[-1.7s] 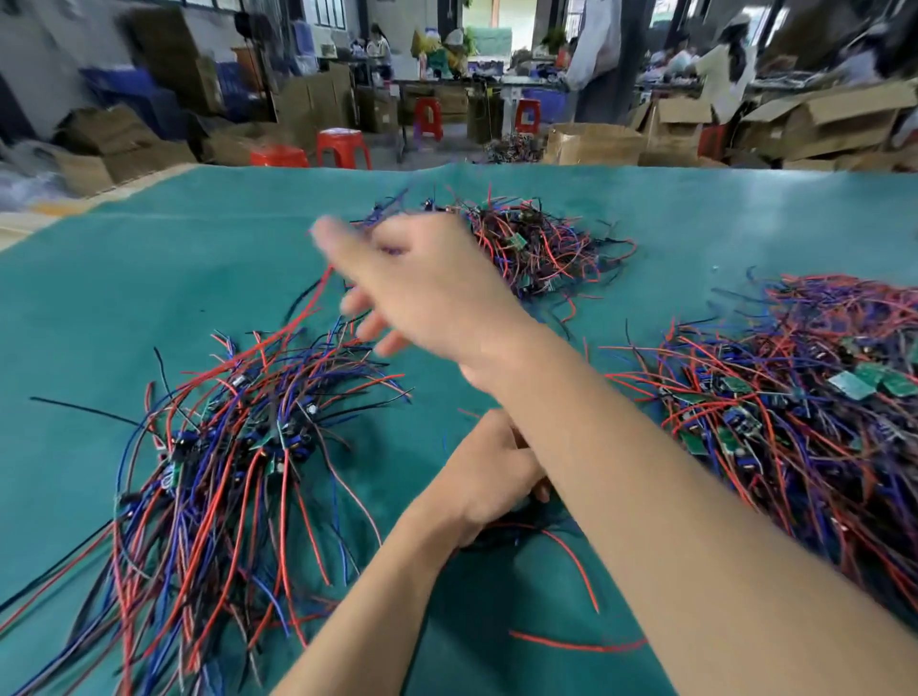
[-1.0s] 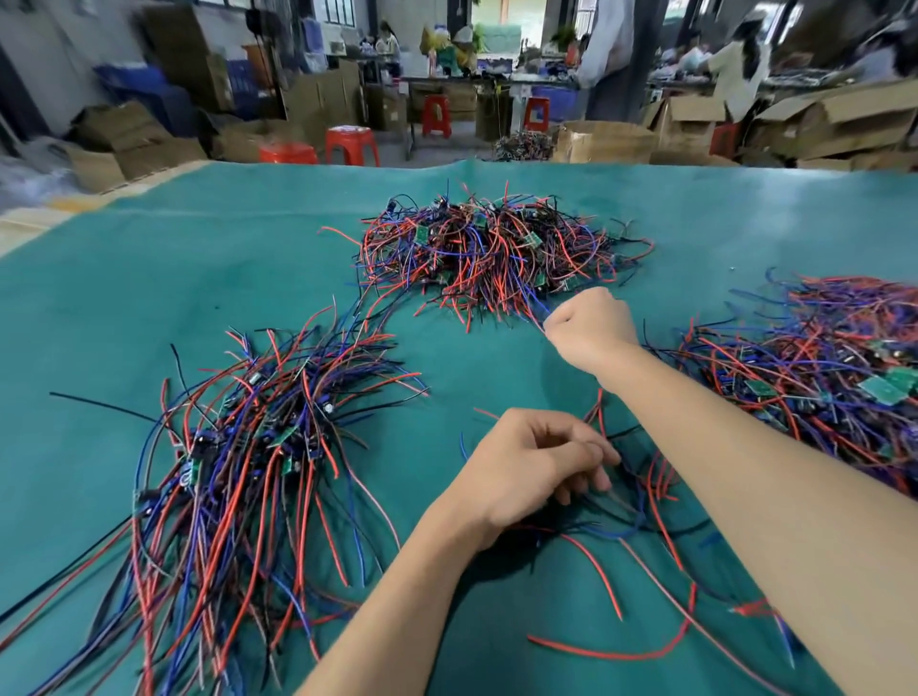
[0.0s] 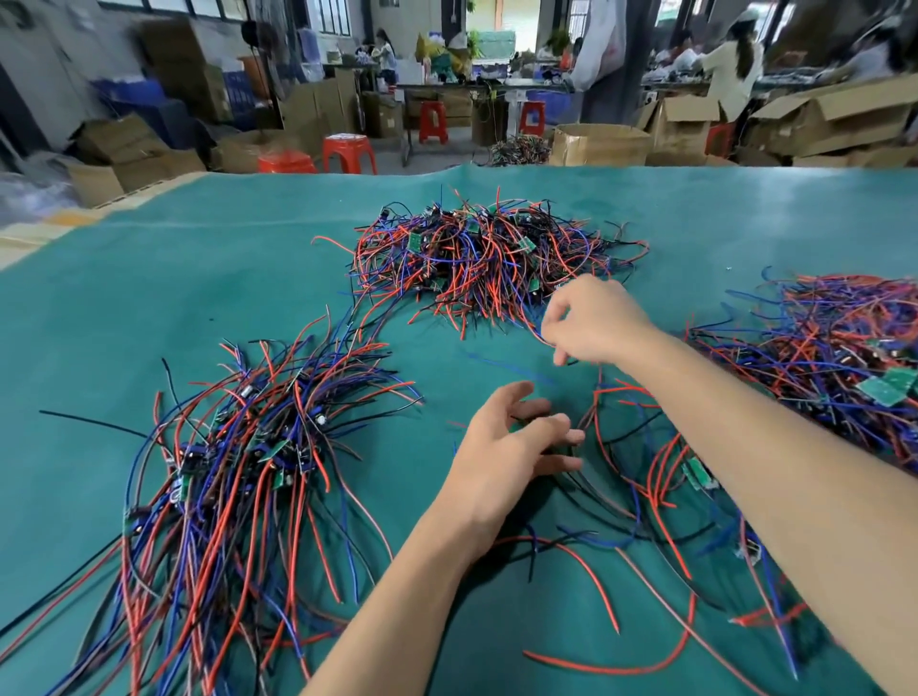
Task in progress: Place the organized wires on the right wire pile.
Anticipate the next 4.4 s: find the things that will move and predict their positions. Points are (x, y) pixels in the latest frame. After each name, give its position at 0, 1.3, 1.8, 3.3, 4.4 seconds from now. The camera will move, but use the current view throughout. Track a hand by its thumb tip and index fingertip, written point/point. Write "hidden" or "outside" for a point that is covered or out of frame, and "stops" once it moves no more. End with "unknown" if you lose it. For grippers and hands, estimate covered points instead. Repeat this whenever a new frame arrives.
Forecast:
small green circuit board with colored wires: (551, 339) (559, 410) (568, 405) (734, 327) (276, 440)
left hand: (561, 420)/(543, 385) (551, 415)/(564, 431) (573, 436)/(582, 443) (596, 456)/(617, 476) (585, 459)/(598, 449)
right hand: (560, 332)/(546, 340) (540, 495)/(558, 503) (569, 427)/(566, 408) (723, 327)/(745, 314) (539, 333)/(553, 326)

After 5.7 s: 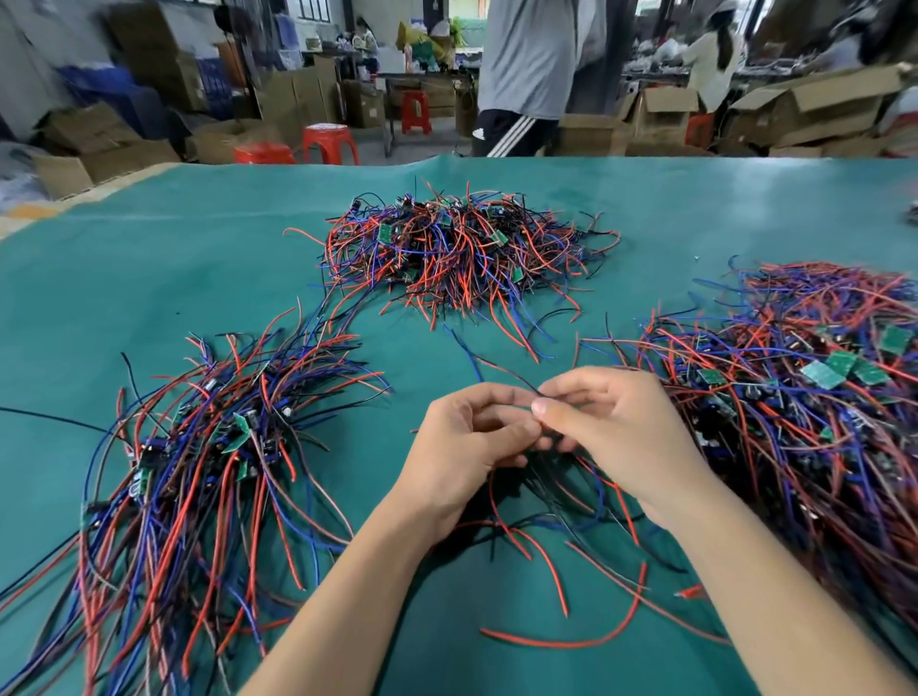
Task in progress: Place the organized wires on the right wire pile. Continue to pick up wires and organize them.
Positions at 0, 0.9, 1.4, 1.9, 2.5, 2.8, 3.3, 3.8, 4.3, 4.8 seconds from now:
small green circuit board with colored wires: (539, 416) (538, 396) (536, 396) (531, 405) (523, 394) (532, 398) (534, 401) (536, 389) (773, 304) hidden
left hand: (540, 427)/(539, 407) (523, 399)/(518, 404) (530, 405)/(518, 407) (538, 407)/(523, 409) (539, 415)/(525, 389) (533, 407)/(533, 403) (532, 409)/(532, 400) (525, 405)/(535, 391) (526, 420)/(535, 413) (520, 419)/(537, 416)
right hand: (534, 408)/(538, 396) (543, 421)/(533, 391) (540, 399)/(548, 387) (532, 425)/(525, 406) (534, 390)/(530, 389) (537, 386)/(532, 397) (720, 322)/(707, 326) (525, 390)/(529, 412) (791, 271)/(789, 309) (563, 309)/(582, 324)

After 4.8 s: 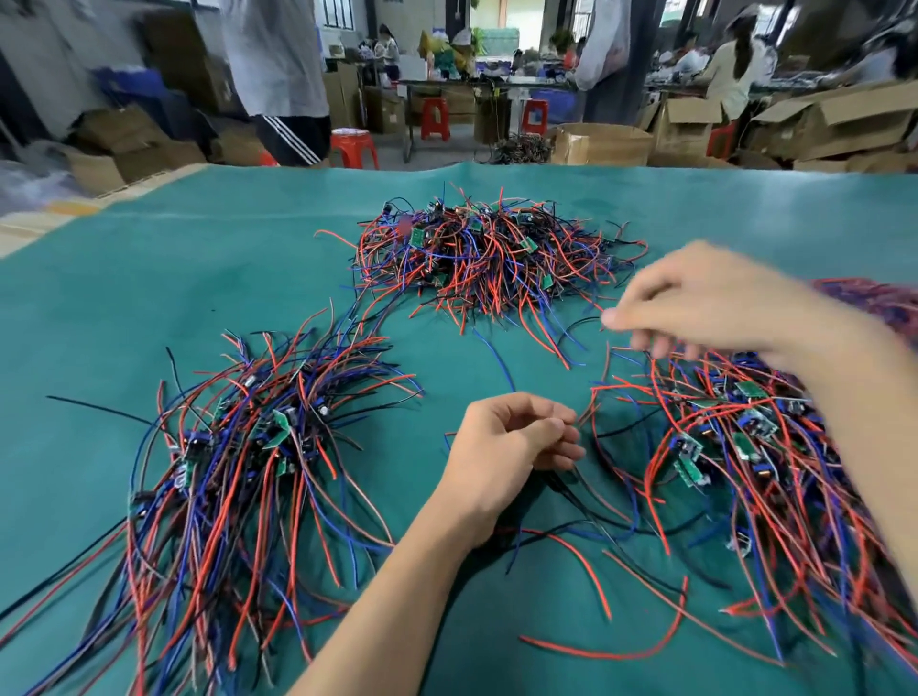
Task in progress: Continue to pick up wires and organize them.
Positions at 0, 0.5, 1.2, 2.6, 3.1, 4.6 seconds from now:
small green circuit board with colored wires: hidden (554, 331) (560, 387) (563, 402) (584, 402) (606, 411)
left hand: (554, 427)/(572, 425) (541, 416)/(551, 402) (554, 400)/(573, 419) (574, 403)/(554, 401) (574, 406)/(585, 414) (595, 422)/(599, 472)
right hand: (601, 319)/(620, 334) (557, 355)/(578, 374) (581, 393)/(575, 406) (573, 400)/(559, 392) (589, 378)/(582, 393) (621, 361)/(625, 375)

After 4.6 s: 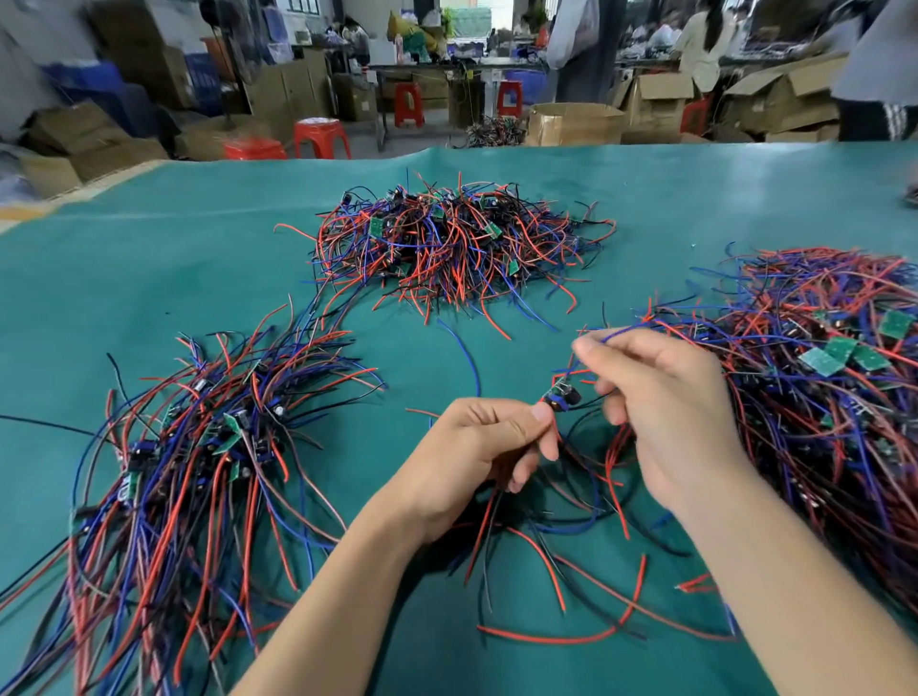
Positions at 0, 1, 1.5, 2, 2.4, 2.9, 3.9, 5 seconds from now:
small green circuit board with colored wires: (562, 395) (564, 358) hidden hidden hidden hidden hidden hidden
small circuit board with red, blue and black wires: hidden hidden hidden (510, 298) (516, 297) (498, 376) (507, 359) (537, 386)
left hand: (551, 406)/(556, 457) (539, 398)/(571, 435) (539, 410)/(559, 422) (534, 414)/(552, 421) (532, 415)/(548, 411) (494, 383)/(513, 386) (503, 405)/(502, 382) (539, 406)/(538, 393)
right hand: (578, 343)/(581, 357) (548, 354)/(544, 366) (630, 279)/(644, 286) (528, 323)/(521, 315) (548, 324)/(537, 320) (539, 458)/(509, 452) (600, 358)/(609, 343) (539, 408)/(521, 350)

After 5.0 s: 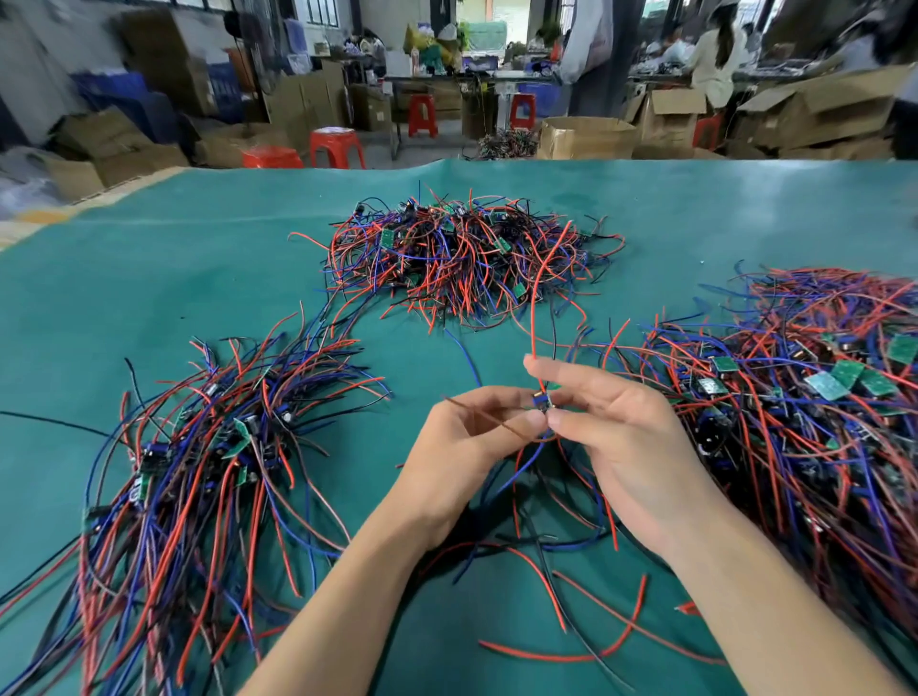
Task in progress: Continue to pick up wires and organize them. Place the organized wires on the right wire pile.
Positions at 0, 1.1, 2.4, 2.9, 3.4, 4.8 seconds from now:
small circuit board with red, blue and black wires: (541, 400) (529, 408) (563, 428) (540, 399) (558, 385) hidden
left hand: (543, 420)/(542, 407) (549, 439)/(528, 425) (553, 458)/(547, 481) (537, 428)/(538, 438) (545, 438)/(549, 460) (537, 440)/(546, 433)
right hand: (543, 423)/(526, 365) (537, 400)/(537, 408) (666, 338)/(656, 346) (765, 322)/(753, 331) (539, 395)/(545, 401) (432, 341)/(442, 341)

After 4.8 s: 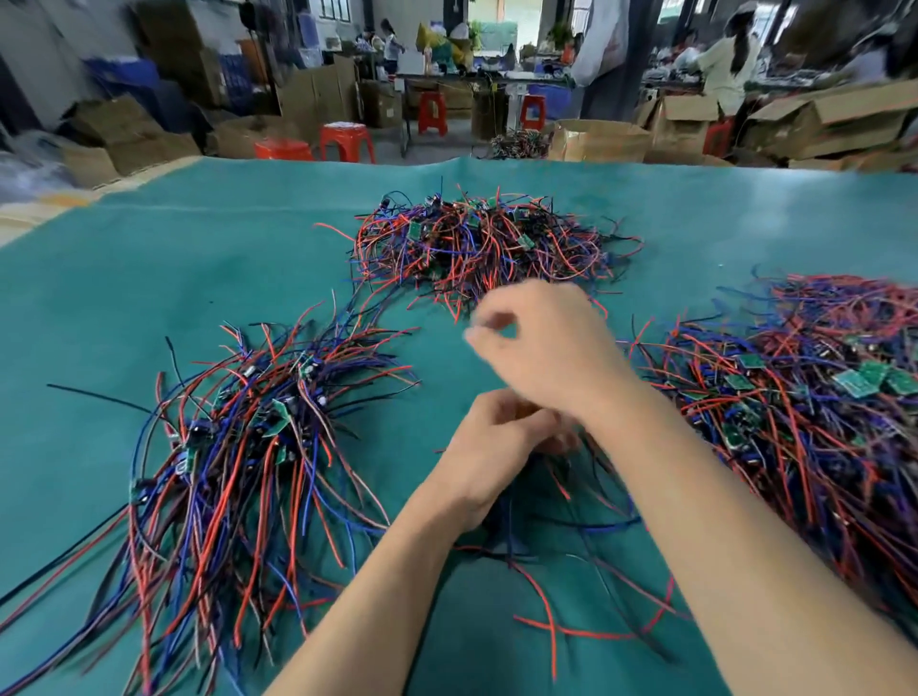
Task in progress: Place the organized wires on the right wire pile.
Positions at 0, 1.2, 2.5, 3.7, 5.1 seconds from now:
small circuit board with red, blue and black wires: hidden (563, 399) (548, 407) (549, 429) hidden
left hand: (570, 430)/(578, 423) (578, 413)/(580, 412) (551, 394)/(569, 428) (581, 398)/(566, 439) (565, 416)/(532, 363)
right hand: (468, 330)/(476, 331) (561, 381)/(567, 362) (554, 386)/(547, 389) (650, 338)/(628, 366) (511, 326)/(528, 310)

